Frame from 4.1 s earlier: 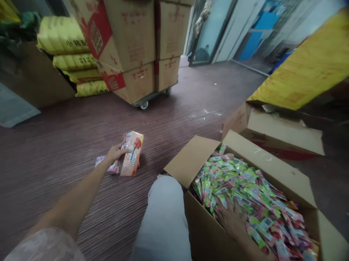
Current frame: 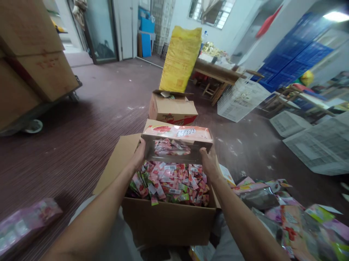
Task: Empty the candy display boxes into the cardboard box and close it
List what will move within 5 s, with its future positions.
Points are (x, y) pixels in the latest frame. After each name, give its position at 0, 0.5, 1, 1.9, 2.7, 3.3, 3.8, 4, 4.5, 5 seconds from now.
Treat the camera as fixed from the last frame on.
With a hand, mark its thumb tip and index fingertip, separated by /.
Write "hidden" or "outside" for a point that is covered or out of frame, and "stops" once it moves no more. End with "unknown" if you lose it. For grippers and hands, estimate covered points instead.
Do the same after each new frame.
purple passion fruit candy display box: (27, 225) (27, 225) (27, 225) (27, 225) (27, 225) (27, 225) (27, 225) (27, 225) (14, 242) (57, 200)

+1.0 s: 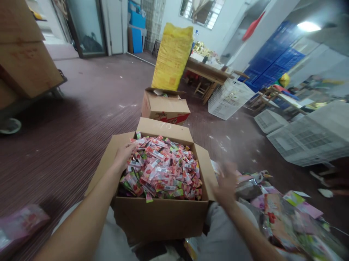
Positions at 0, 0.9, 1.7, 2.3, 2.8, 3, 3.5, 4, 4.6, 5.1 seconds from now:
purple passion fruit candy display box: (21, 228) (21, 228) (21, 228) (21, 228) (21, 228) (21, 228) outside (42, 207) (148, 182) (150, 184)
left hand: (138, 144)/(136, 148) (144, 143)/(139, 150) (148, 148)/(141, 153) (143, 144)/(140, 151) (117, 137)/(116, 138) (56, 168)/(25, 163) outside (13, 211)/(1, 205) (144, 179)/(144, 164) (148, 181)/(147, 181)
right hand: (188, 178)/(189, 166) (178, 153)/(178, 150) (172, 154)/(176, 148) (176, 139)/(175, 137) unknown

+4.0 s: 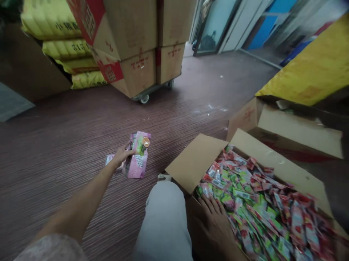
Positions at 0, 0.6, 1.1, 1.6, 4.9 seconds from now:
purple passion fruit candy display box: (139, 154) (210, 198) (207, 200) (215, 218) (256, 182)
left hand: (137, 152)/(132, 143) (241, 217)/(235, 191) (231, 213)/(225, 209) (241, 230)/(233, 218) (256, 164)/(253, 160)
right hand: (197, 216)/(197, 199) outside/(235, 230) (211, 258)/(224, 225) outside/(225, 244) outside

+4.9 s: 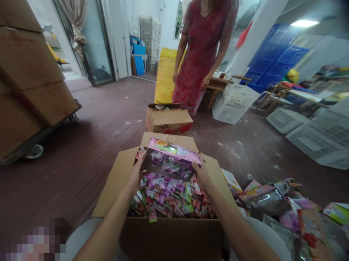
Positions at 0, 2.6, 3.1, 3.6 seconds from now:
purple passion fruit candy display box: (171, 159) outside hidden hidden
left hand: (141, 154)/(146, 150) (146, 205)/(151, 194) (147, 210)/(152, 202) unknown
right hand: (190, 161)/(190, 151) outside unknown

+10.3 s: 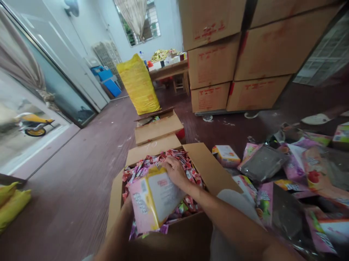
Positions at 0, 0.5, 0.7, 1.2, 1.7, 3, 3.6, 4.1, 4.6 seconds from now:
pink and yellow grapefruit candy display box: (155, 199) (164, 187) (159, 182) (147, 169) (150, 163) (146, 169) (147, 167) (148, 167) (143, 166)
right hand: (161, 160)/(166, 170) (179, 149)/(178, 159) unknown

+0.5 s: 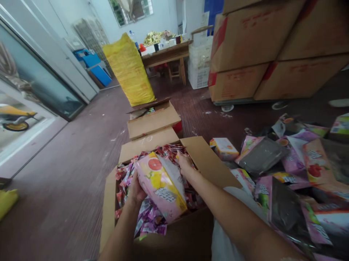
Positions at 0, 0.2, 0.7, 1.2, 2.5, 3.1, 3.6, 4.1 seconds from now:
pink and yellow grapefruit candy display box: (161, 186) (156, 181) (142, 169) (145, 163) (140, 170) (141, 169) (143, 167) (138, 168)

